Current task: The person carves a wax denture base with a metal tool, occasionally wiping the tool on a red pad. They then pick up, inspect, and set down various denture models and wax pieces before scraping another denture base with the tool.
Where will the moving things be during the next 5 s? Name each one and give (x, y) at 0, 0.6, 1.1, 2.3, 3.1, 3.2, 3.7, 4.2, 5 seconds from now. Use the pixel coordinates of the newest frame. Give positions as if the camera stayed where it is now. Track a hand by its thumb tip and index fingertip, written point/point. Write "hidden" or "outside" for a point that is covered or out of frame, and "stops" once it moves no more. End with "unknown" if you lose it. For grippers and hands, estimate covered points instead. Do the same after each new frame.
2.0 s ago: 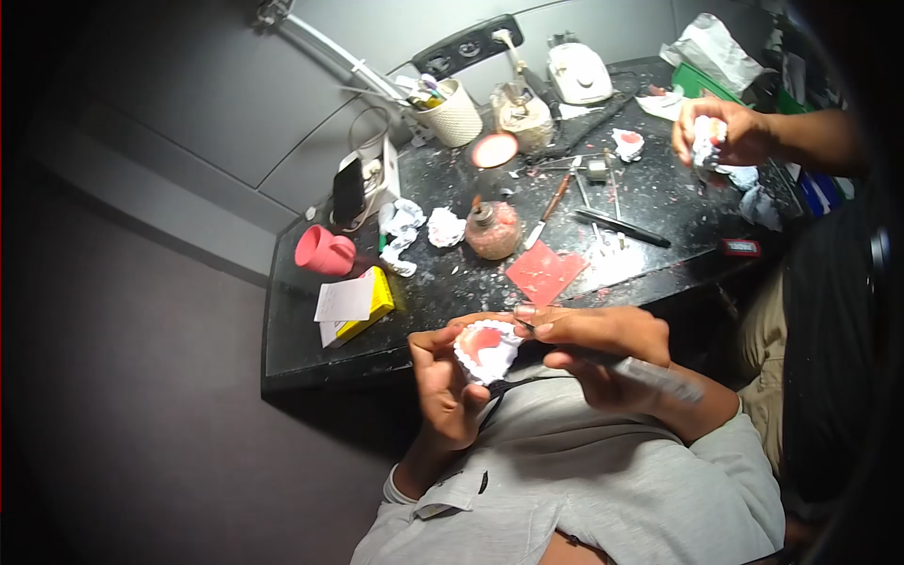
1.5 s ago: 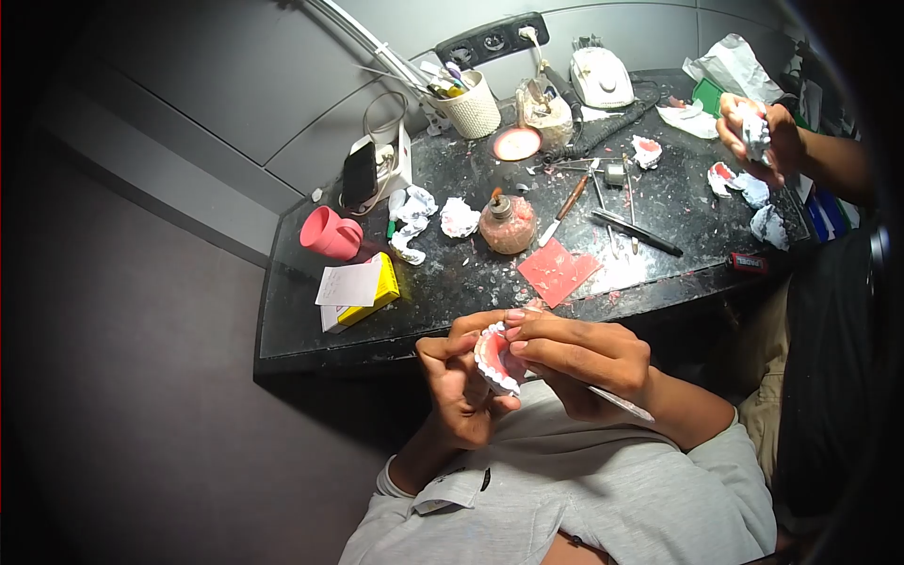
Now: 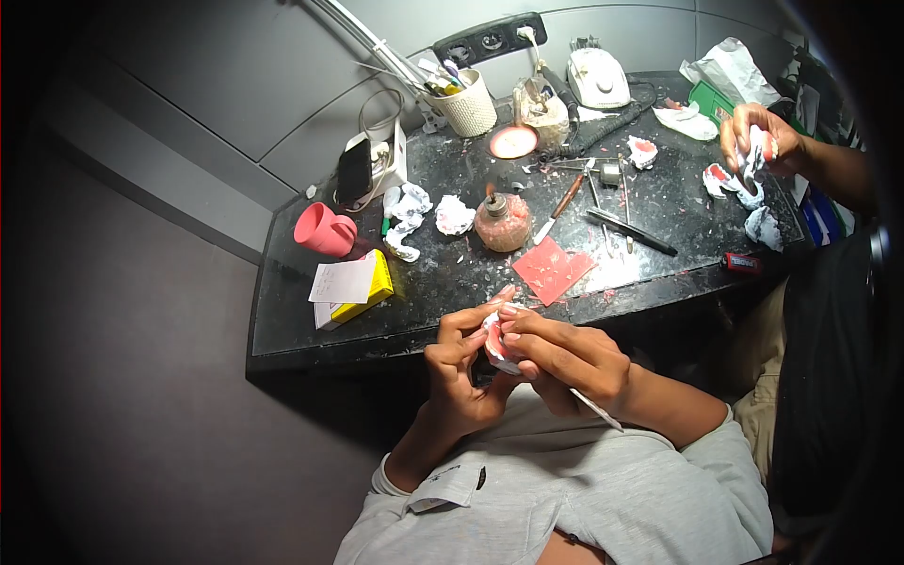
white dental cast with pink wax palate: (499, 340) (496, 341) (499, 343) (491, 345) (476, 335) (464, 333) (486, 341) (458, 316) (427, 285)
flat metal wax carving tool: (576, 394) (564, 408) (573, 391) (591, 313) (603, 288) (625, 269) (582, 357) (587, 317) (562, 323)
left hand: (531, 370)/(481, 332) (530, 368)/(480, 331) (526, 373)/(480, 324) (491, 382)/(482, 312) (444, 361)/(466, 298) (419, 342)/(465, 290) (483, 387)/(461, 304) (422, 340)/(438, 275) (390, 275)/(427, 252)
right hand: (521, 356)/(516, 332) (520, 360)/(512, 332) (530, 345)/(524, 320) (532, 321)/(525, 311) (558, 302)/(547, 292) (583, 299)/(568, 287) (526, 334)/(513, 314) (541, 306)/(534, 286) (531, 319)/(525, 296)

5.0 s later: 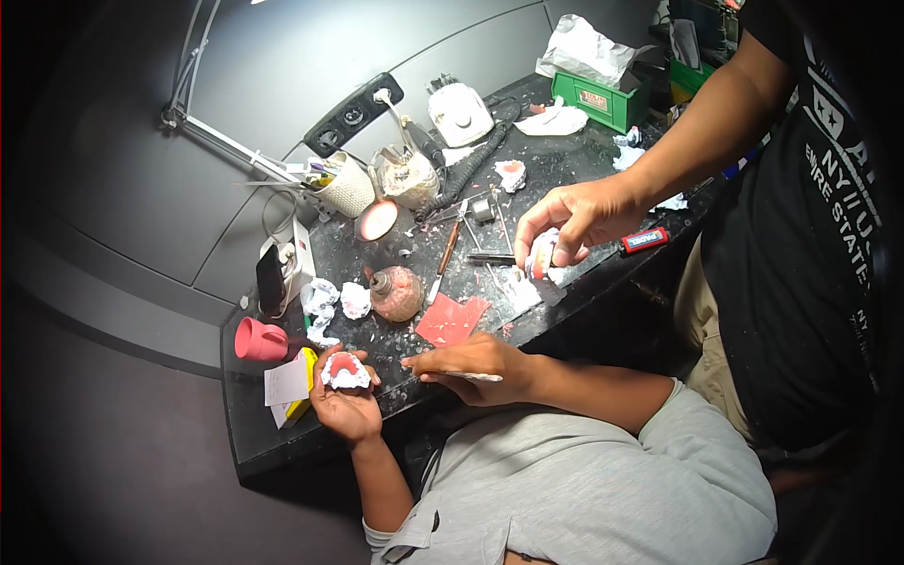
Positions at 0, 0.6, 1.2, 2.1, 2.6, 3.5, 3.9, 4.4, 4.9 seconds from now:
white dental cast with pink wax palate: (345, 371) (350, 373) (350, 371) (351, 372) (350, 373) (331, 357) (340, 359) (345, 358) (347, 357)
flat metal wax carving tool: (458, 374) (458, 385) (460, 382) (458, 379) (462, 378) (478, 351) (529, 275) (526, 297) (525, 291)
left hand: (311, 372)/(336, 343) (316, 376)/(337, 341) (318, 369)/(341, 345) (318, 368)/(345, 346) (316, 366)/(346, 348) (327, 364)/(318, 343) (352, 369)/(319, 344) (361, 367)/(330, 343) (364, 369)/(331, 346)
right hand: (429, 379)/(413, 363) (441, 382)/(417, 362) (433, 382)/(421, 359) (436, 379)/(426, 361) (438, 378)/(430, 358) (446, 351)/(427, 329) (493, 268)/(483, 251) (489, 284)/(481, 265) (487, 281)/(481, 261)

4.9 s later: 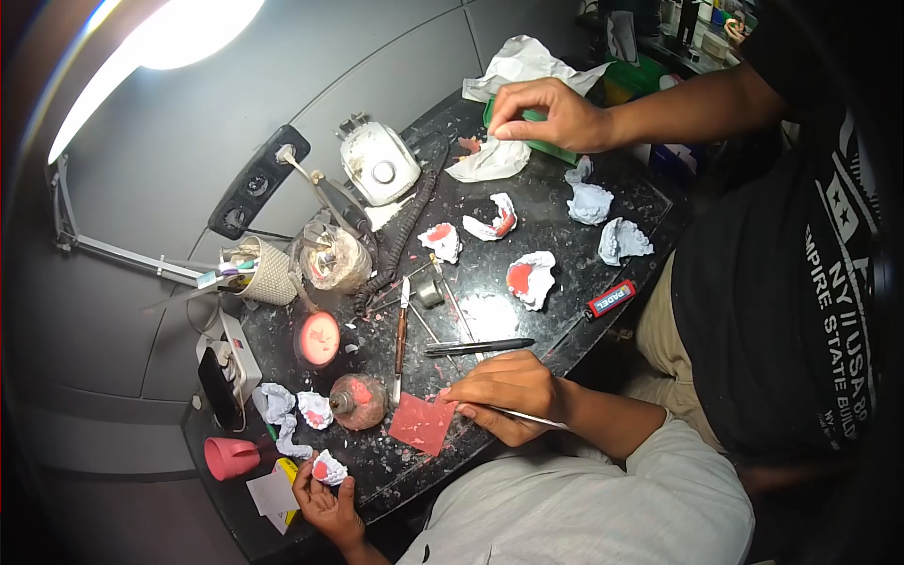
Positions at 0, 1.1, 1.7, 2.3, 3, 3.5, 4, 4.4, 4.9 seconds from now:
white dental cast with pink wax palate: (328, 468) (327, 469) (319, 474) (324, 473) (326, 469) (326, 469) (326, 469) (322, 478) (309, 480)
flat metal wax carving tool: (506, 411) (503, 411) (502, 412) (497, 408) (505, 405) (507, 406) (505, 407) (510, 393) (504, 388)
left hand: (348, 475)/(307, 459) (340, 478)/(304, 462) (323, 484)/(297, 468) (339, 481)/(303, 465) (342, 479)/(306, 463) unknown
right hand: (462, 403)/(454, 390) (463, 405)/(452, 390) (463, 405)/(456, 393) (462, 399)/(452, 390) (470, 397)/(458, 387) (469, 396)/(458, 386) (466, 395)/(455, 385) (471, 388)/(462, 377) (466, 384)/(456, 372)

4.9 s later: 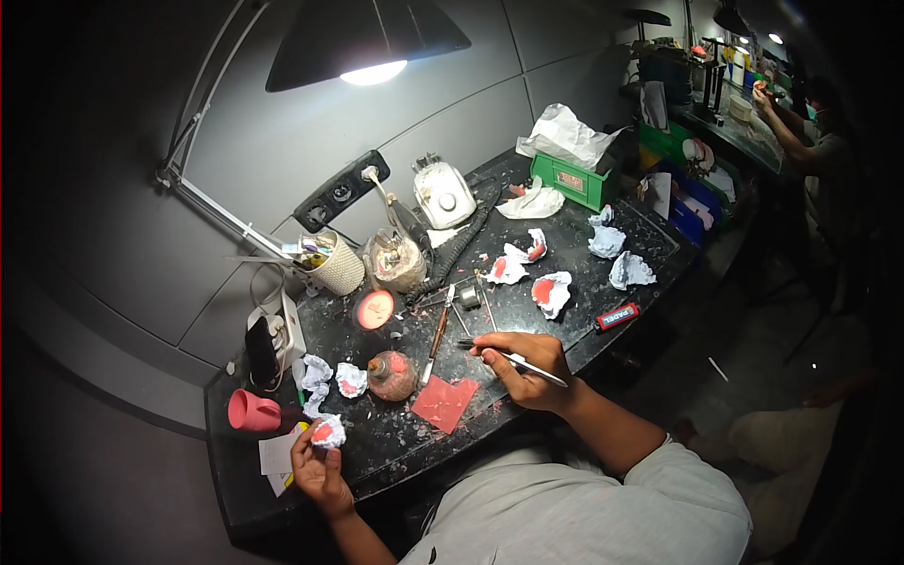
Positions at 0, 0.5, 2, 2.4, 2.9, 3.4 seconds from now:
white dental cast with pink wax palate: (328, 432) (329, 434) (305, 398) (309, 402) hidden hidden
flat metal wax carving tool: (517, 360) (538, 338) (554, 221) (560, 214) (559, 219) (563, 224)
U-shaped dental cast with wax gum and teeth: (530, 250) (530, 250) (514, 222) (514, 205) (513, 202) (517, 197)
left hand: (334, 445)/(310, 425) (318, 441)/(310, 416) (277, 394)/(301, 371) (288, 384)/(309, 362) (288, 360)/(306, 338) (273, 356)/(291, 342)
right hand: (487, 352)/(481, 341) (506, 313)/(496, 300) (522, 243)/(525, 204) (524, 230)/(531, 191) (520, 225)/(532, 191) (523, 218)/(536, 190)

